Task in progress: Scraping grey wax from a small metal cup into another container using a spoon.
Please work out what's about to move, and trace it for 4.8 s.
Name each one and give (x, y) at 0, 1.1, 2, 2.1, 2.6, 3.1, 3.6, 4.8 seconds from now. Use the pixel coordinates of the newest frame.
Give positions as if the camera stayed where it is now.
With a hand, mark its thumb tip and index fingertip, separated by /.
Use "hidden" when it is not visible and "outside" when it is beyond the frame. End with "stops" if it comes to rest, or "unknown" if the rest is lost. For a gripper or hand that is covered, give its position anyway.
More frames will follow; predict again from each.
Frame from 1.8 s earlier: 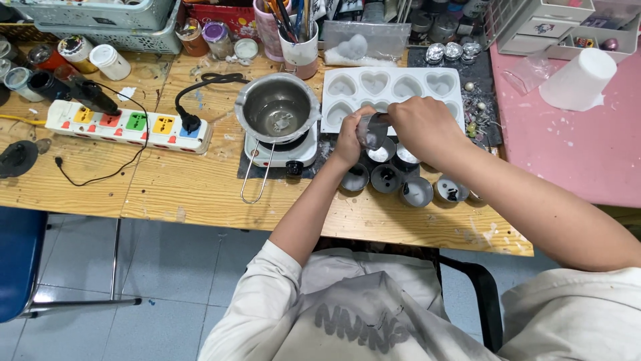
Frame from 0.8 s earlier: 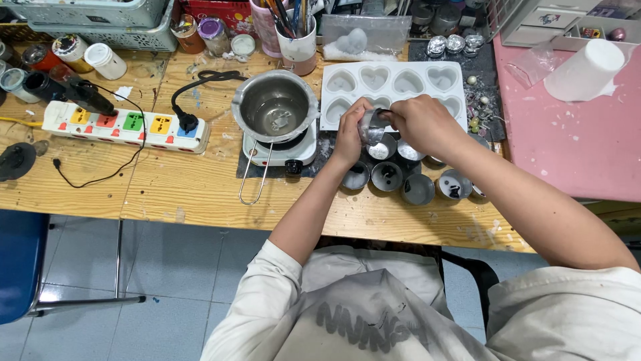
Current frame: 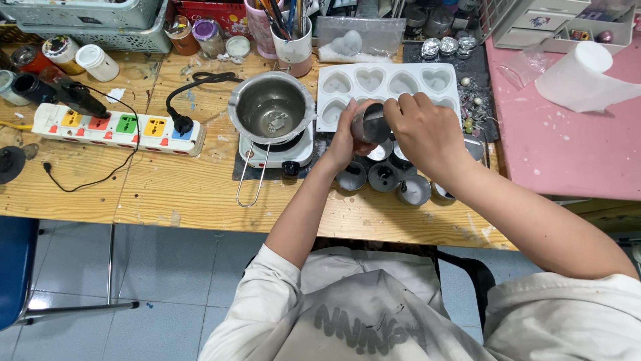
small metal cup: (371, 123) (370, 126) (368, 133) (369, 133) (371, 135) (375, 143) (378, 133) (365, 126)
metal spoon: (378, 116) (381, 126) hidden hidden hidden hidden (386, 133) (321, 77)
left hand: (354, 106)/(383, 113) (349, 110)/(377, 109) (350, 109)/(377, 121) (353, 107)/(378, 123) (366, 111)/(384, 124) (370, 121)/(377, 142) (362, 111)/(380, 125) (348, 107)/(369, 106)
right hand: (404, 120)/(404, 119) (407, 134)/(408, 134) (392, 141)/(392, 139) (392, 141)/(393, 140) (390, 145)/(392, 141) (392, 152)/(395, 152) (384, 143)/(398, 148) (332, 77)/(340, 75)

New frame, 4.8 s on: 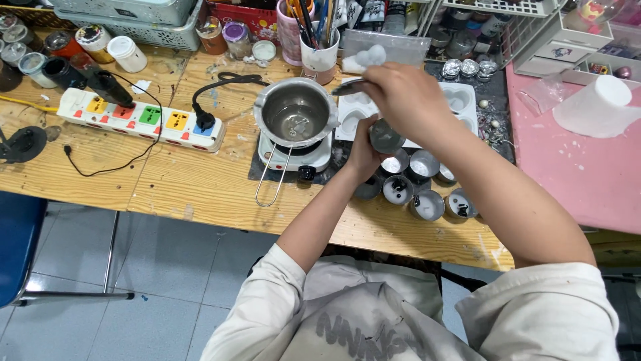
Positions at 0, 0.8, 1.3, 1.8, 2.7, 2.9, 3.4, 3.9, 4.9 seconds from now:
small metal cup: (386, 136) (388, 135) (385, 133) (387, 134) (382, 145) (383, 147) (380, 152) (378, 136) (380, 145)
metal spoon: (353, 85) (403, 140) (400, 125) (401, 130) (386, 145) (385, 148) (386, 156) (398, 136) (341, 101)
left hand: (370, 117)/(391, 117) (370, 115)/(392, 120) (363, 116)/(388, 115) (363, 121)/(389, 118) (364, 119)/(391, 132) (369, 117)/(393, 139) (374, 118)/(388, 143) (358, 111)/(383, 127) (367, 124)/(382, 127)
right hand: (363, 86)/(371, 85) (412, 144)/(416, 137) (409, 130)/(416, 125) (406, 137)/(418, 137) (409, 154)/(408, 151) (408, 158)/(410, 155) (409, 163)/(409, 162) (397, 143)/(411, 149) (347, 105)/(357, 96)

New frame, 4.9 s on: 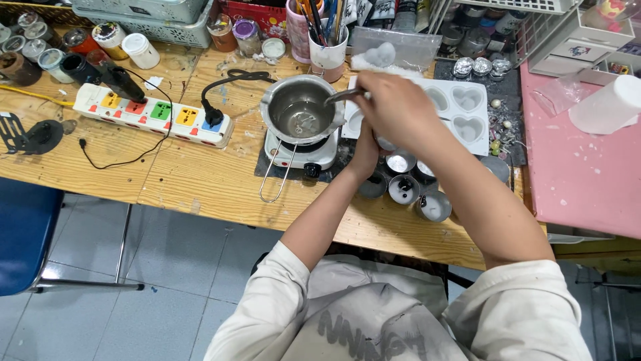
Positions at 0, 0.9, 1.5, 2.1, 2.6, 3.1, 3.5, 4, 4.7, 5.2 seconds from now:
small metal cup: (387, 141) (389, 140) (394, 144) (396, 148) (401, 140) (398, 143) (400, 144) (402, 148) (399, 147) (391, 132)
metal spoon: (347, 94) hidden hidden hidden hidden hidden hidden hidden hidden (411, 153)
left hand: (374, 120)/(390, 124) (375, 112)/(399, 133) (384, 119)/(402, 137) (391, 127)/(411, 136) (395, 118)/(413, 129) (392, 119)/(411, 130) (393, 119)/(411, 132) (395, 127)/(412, 138) (394, 125)/(409, 138) (377, 110)/(400, 117)
right hand: (352, 99)/(362, 89) (414, 149)/(416, 140) (418, 155)/(418, 152) (422, 154)/(421, 146) (428, 146)/(429, 143) (424, 143)/(422, 136) (428, 140)/(422, 134) (431, 153)/(428, 149) (427, 154)/(430, 150) (421, 158)/(442, 157)

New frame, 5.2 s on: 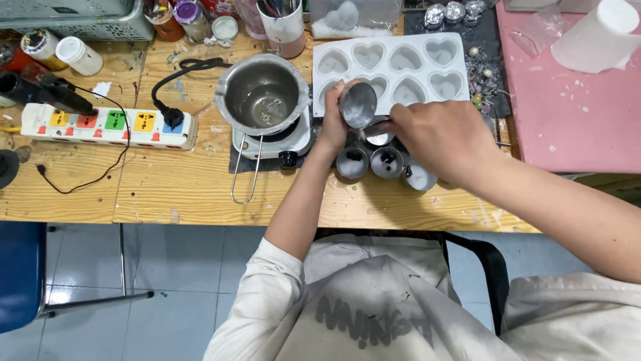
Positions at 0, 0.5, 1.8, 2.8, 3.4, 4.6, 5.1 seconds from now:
small metal cup: (358, 104) (367, 117) (357, 110) (359, 121) (362, 123) (368, 108) (374, 114)
metal spoon: (377, 127) (322, 69) (365, 113) hidden hidden (305, 59) (281, 68)
left hand: (337, 82)/(364, 85) (354, 88)/(365, 107) (335, 94)/(366, 94) (355, 91)/(371, 105) (359, 97)/(369, 114) (340, 86)/(362, 107) (347, 87)/(362, 108)
right hand: (388, 131)/(410, 126) (311, 78)/(347, 71) (395, 116)/(400, 115) (381, 123)/(383, 120) (382, 130)/(383, 124) (296, 74)/(331, 74) (281, 86)/(272, 55)

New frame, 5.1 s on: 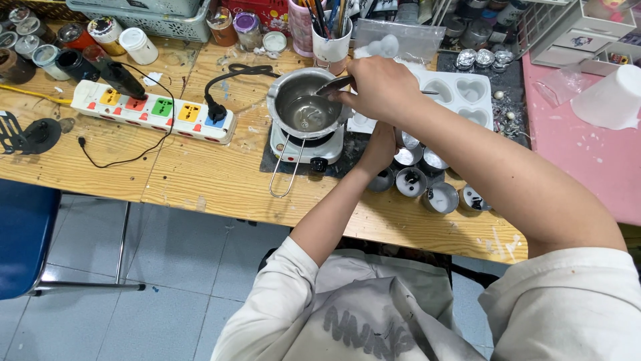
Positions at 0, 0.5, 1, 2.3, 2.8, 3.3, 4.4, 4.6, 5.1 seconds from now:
small metal cup: (409, 138) (401, 126) (403, 129) (396, 126) (398, 130) (400, 133) (399, 132) (403, 124) (391, 126)
metal spoon: (339, 83) (396, 85) (416, 121) (403, 120) (400, 128) (397, 135) (347, 77) (397, 94) (399, 123)
left hand: (388, 110)/(398, 131) (383, 109)/(409, 112) (383, 114)/(411, 115) (374, 112)/(400, 109) (379, 115)/(402, 116) (392, 110)/(407, 124) (388, 113)/(400, 104) (384, 105)/(412, 101) (370, 112)/(395, 109)
right hand: (336, 99)/(333, 71) (408, 87)/(415, 81) (452, 130)/(450, 126) (430, 136)/(432, 136) (420, 142)/(421, 140) (420, 145)/(421, 145) (352, 78)/(367, 70) (415, 95)/(420, 89) (424, 134)/(425, 132)

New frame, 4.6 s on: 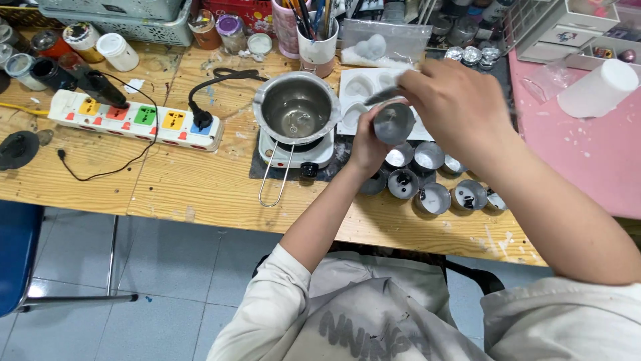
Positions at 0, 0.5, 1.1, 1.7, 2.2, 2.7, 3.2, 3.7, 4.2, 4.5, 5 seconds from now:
small metal cup: (393, 123) (380, 126) (383, 126) (390, 133) (390, 138) (395, 132) (388, 121) (385, 121) (388, 120) (388, 138) (390, 127)
metal spoon: (386, 95) (388, 124) hidden hidden hidden (405, 122) (399, 123) (371, 180) (382, 148) (329, 106) (397, 100)
left hand: (373, 104)/(401, 100) (359, 112)/(385, 108) (361, 109)/(386, 111) (384, 112)/(403, 119) (391, 118)/(404, 130) (383, 117)/(396, 125) (372, 108)/(390, 122) (368, 106)/(383, 125) (370, 108)/(391, 116) (380, 115)/(392, 118) (373, 107)/(399, 115)
right hand: (404, 96)/(409, 89) (415, 134)/(415, 132) (403, 137)/(403, 136) (413, 145)/(413, 143) (409, 149)/(414, 150) (394, 127)/(415, 127) (398, 137)/(414, 118) (378, 191)/(378, 177) (390, 163)/(386, 145) (336, 116)/(335, 100) (407, 110)/(406, 92)

